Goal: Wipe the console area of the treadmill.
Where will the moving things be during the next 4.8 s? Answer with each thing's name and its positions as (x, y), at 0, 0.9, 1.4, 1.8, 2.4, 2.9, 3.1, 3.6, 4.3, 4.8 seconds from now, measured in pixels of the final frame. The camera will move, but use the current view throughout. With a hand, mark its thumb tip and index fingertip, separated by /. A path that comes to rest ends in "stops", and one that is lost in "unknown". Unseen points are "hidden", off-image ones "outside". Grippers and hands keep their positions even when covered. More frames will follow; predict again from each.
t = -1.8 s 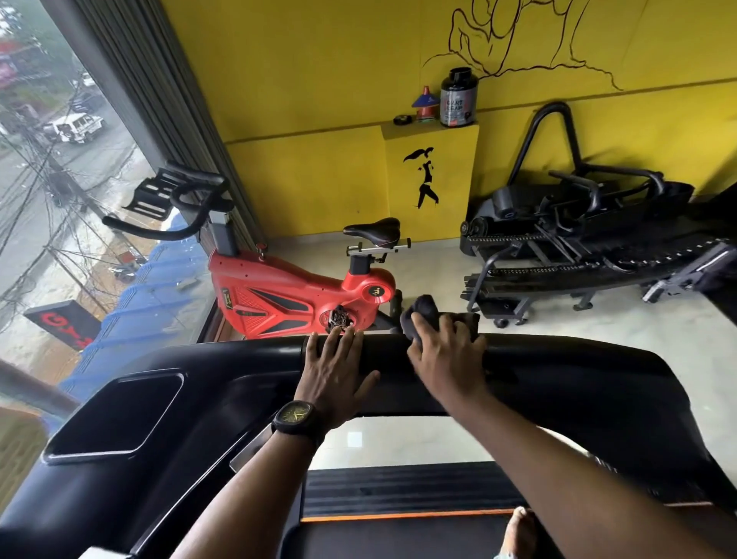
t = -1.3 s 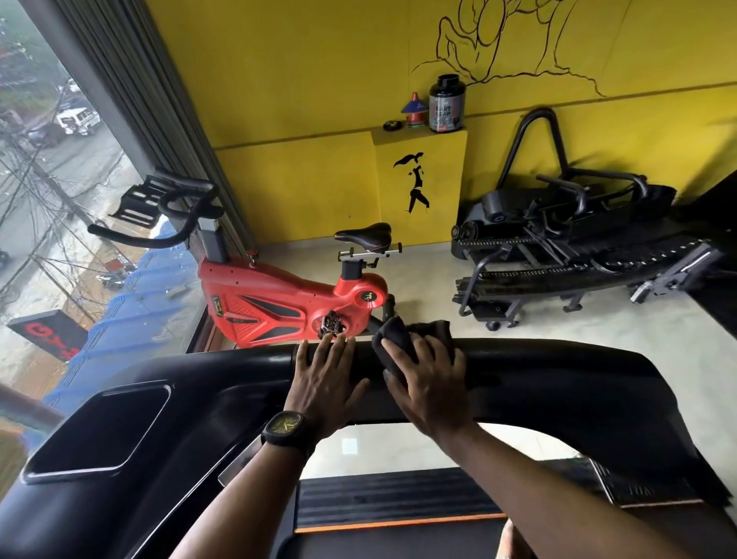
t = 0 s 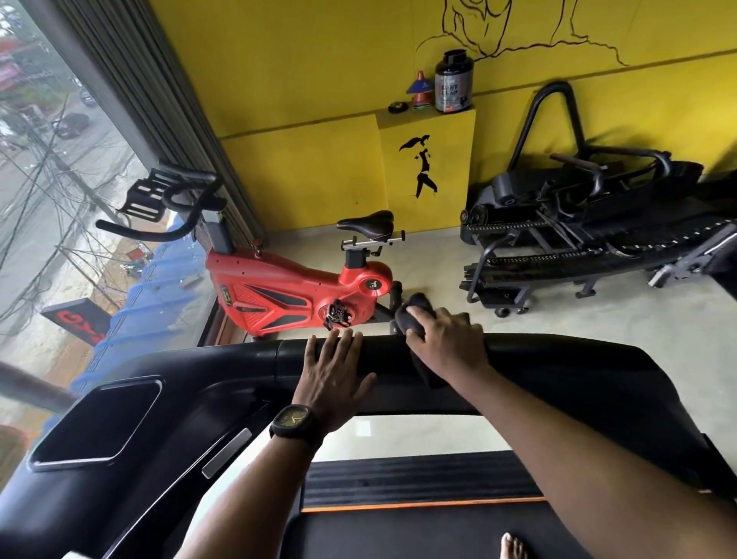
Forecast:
dark gray cleaning cloth: (419, 319) (439, 328) (431, 322) (436, 320) (465, 325) (448, 320) (481, 320) (460, 321) (486, 324) (497, 316)
left hand: (373, 372)/(356, 335) (394, 369)/(375, 336) (402, 369)/(384, 335) (407, 364)/(389, 333) (413, 365)/(398, 336) (423, 366)/(406, 335) (431, 365)/(412, 335) (432, 365)/(415, 334) (442, 363)/(423, 332) (448, 362)/(428, 333)
right hand: (409, 335)/(412, 314) (422, 365)/(423, 335) (419, 353)/(417, 327) (427, 349)/(424, 324) (444, 359)/(448, 330) (439, 348)/(435, 322) (462, 351)/(468, 325) (446, 354)/(444, 326) (467, 358)/(467, 329) (487, 331)/(487, 308)

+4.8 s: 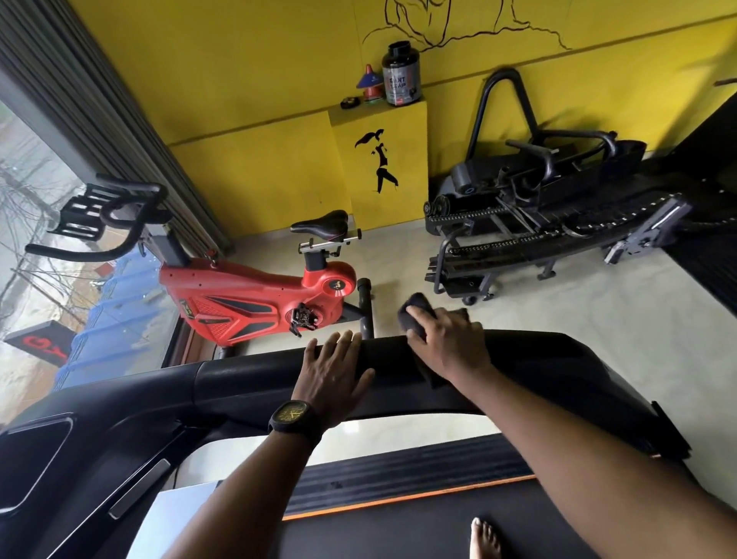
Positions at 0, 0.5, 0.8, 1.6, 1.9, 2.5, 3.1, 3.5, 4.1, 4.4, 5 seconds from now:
dark gray cleaning cloth: (421, 317) (431, 325) (436, 316) (444, 324) (446, 317) (443, 322) (470, 317) (488, 316) (467, 321) (478, 320) (498, 320)
left hand: (371, 369)/(355, 340) (381, 370)/(365, 338) (384, 368)/(368, 338) (390, 367)/(376, 337) (393, 369)/(380, 338) (406, 363)/(387, 335) (421, 363)/(401, 333) (429, 363)/(407, 332) (437, 360)/(415, 329) (443, 358)/(420, 326) (454, 357)/(430, 326)
right hand: (411, 333)/(414, 310) (411, 354)/(417, 328) (419, 339)/(425, 315) (422, 353)/(430, 327) (434, 329)/(439, 311) (425, 348)/(429, 323) (452, 336)/(460, 314) (463, 333)/(474, 310) (464, 335)/(463, 310) (464, 345)/(466, 321) (475, 346)/(481, 322)

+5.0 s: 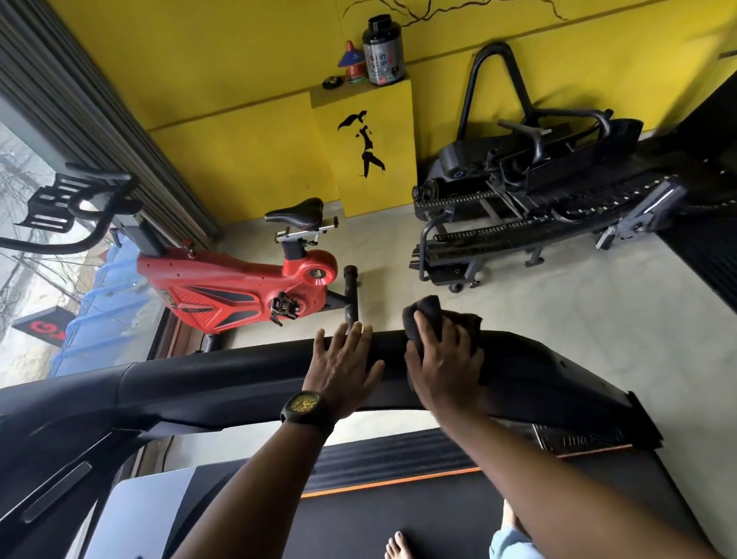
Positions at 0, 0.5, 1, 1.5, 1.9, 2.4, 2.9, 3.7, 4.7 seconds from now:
dark gray cleaning cloth: (435, 319) (418, 318) (453, 313) (453, 327) (457, 329) (448, 323) (483, 318) (495, 322) (489, 318)
left hand: (382, 359)/(366, 325) (387, 359)/(372, 325) (394, 358)/(380, 324) (416, 359)/(398, 327) (422, 357)/(405, 320) (423, 357)/(407, 324) (436, 354)/(416, 321) (445, 353)/(426, 321) (460, 354)/(439, 324)
right hand: (409, 346)/(420, 321) (405, 341)/(406, 315) (440, 327)/(445, 309) (426, 353)/(436, 326) (434, 355)/(441, 329) (438, 342)/(438, 316) (463, 334)/(470, 313) (472, 339)/(479, 320) (475, 326)/(480, 310)

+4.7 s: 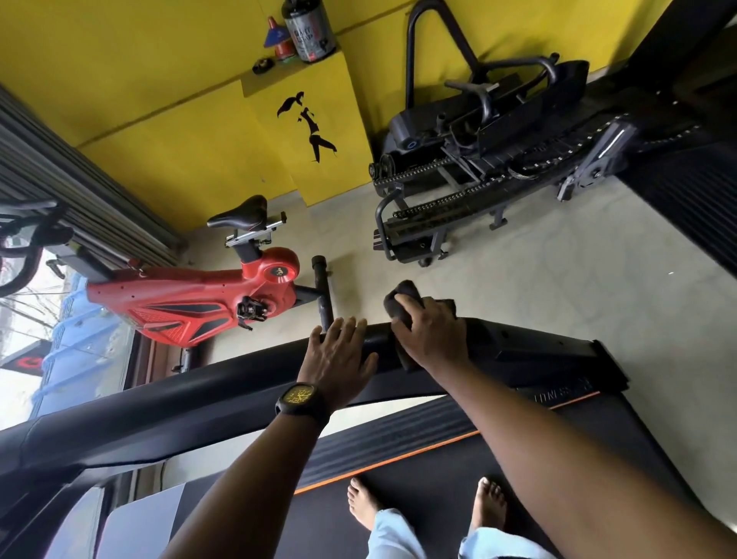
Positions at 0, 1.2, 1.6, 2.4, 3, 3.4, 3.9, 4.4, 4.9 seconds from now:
dark gray cleaning cloth: (411, 307) (445, 317) (440, 348) (430, 363) (455, 371) (420, 378) (421, 369) (402, 380) (399, 374)
left hand: (376, 352)/(361, 321) (387, 352)/(378, 316) (378, 349)/(386, 317) (373, 349)/(396, 324) (373, 351)/(396, 325) (371, 349)/(395, 328) (367, 349)/(392, 328) (355, 359)/(379, 334) (356, 357)/(380, 335)
right hand: (396, 319)/(403, 299) (416, 329)/(441, 308) (418, 350)/(456, 346) (404, 357)/(440, 356) (442, 367)/(470, 366) (402, 371)/(432, 367) (398, 370)/(432, 357) (376, 379)/(412, 370) (375, 374)/(412, 365)

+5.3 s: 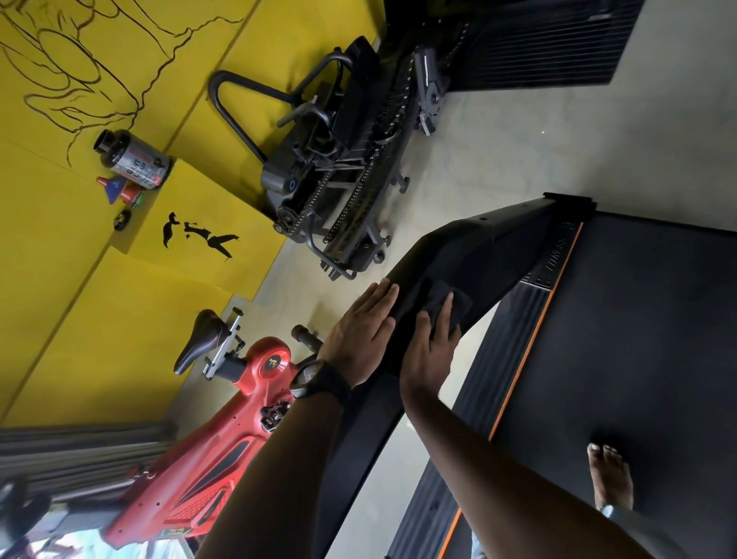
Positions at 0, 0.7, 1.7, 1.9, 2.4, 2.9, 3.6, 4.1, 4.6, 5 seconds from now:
dark gray cleaning cloth: (446, 307) (431, 327) (432, 330) (417, 337) (420, 354) (403, 364) (403, 357) (429, 321) (392, 373) (388, 395)
left hand: (389, 312)/(393, 278) (385, 319)/(390, 282) (375, 344)/(376, 306) (369, 350)/(372, 311) (361, 360)/(364, 319) (356, 365)/(360, 324) (346, 380)/(353, 336) (345, 383)/(350, 341) (334, 400)/(339, 358) (329, 414)/(333, 372)
right hand: (425, 313)/(447, 292) (424, 335)/(447, 313) (411, 342)/(435, 320) (390, 352)/(416, 320) (403, 365)/(429, 340) (377, 382)/(400, 347) (377, 370)/(404, 336) (418, 330)/(447, 311) (362, 391)/(391, 356) (360, 417)/(385, 381)

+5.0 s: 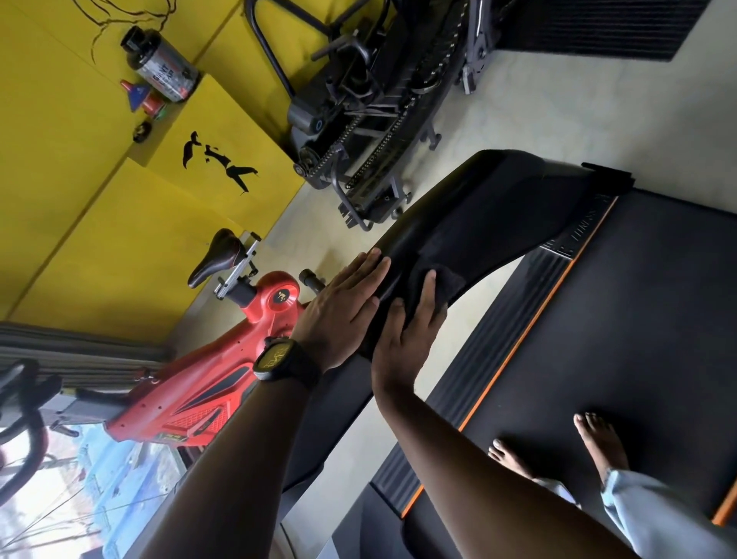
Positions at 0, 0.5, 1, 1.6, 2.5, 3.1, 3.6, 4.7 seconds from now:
dark gray cleaning cloth: (433, 286) (408, 320) (408, 310) (398, 325) (380, 334) (370, 356) (375, 366) (344, 407)
left hand: (374, 293)/(383, 254) (360, 307)/(369, 267) (352, 320)/(360, 279) (338, 330)/(345, 289) (332, 338)/(341, 295) (321, 352)/(328, 309) (312, 363)/(317, 320) (285, 393)/(294, 348)
right hand: (403, 302)/(431, 275) (382, 331)/(405, 301) (378, 328)/(406, 299) (370, 340)/(383, 318) (345, 356)/(376, 323) (340, 377)/(376, 343) (346, 377)/(381, 351) (316, 415)/(350, 389)

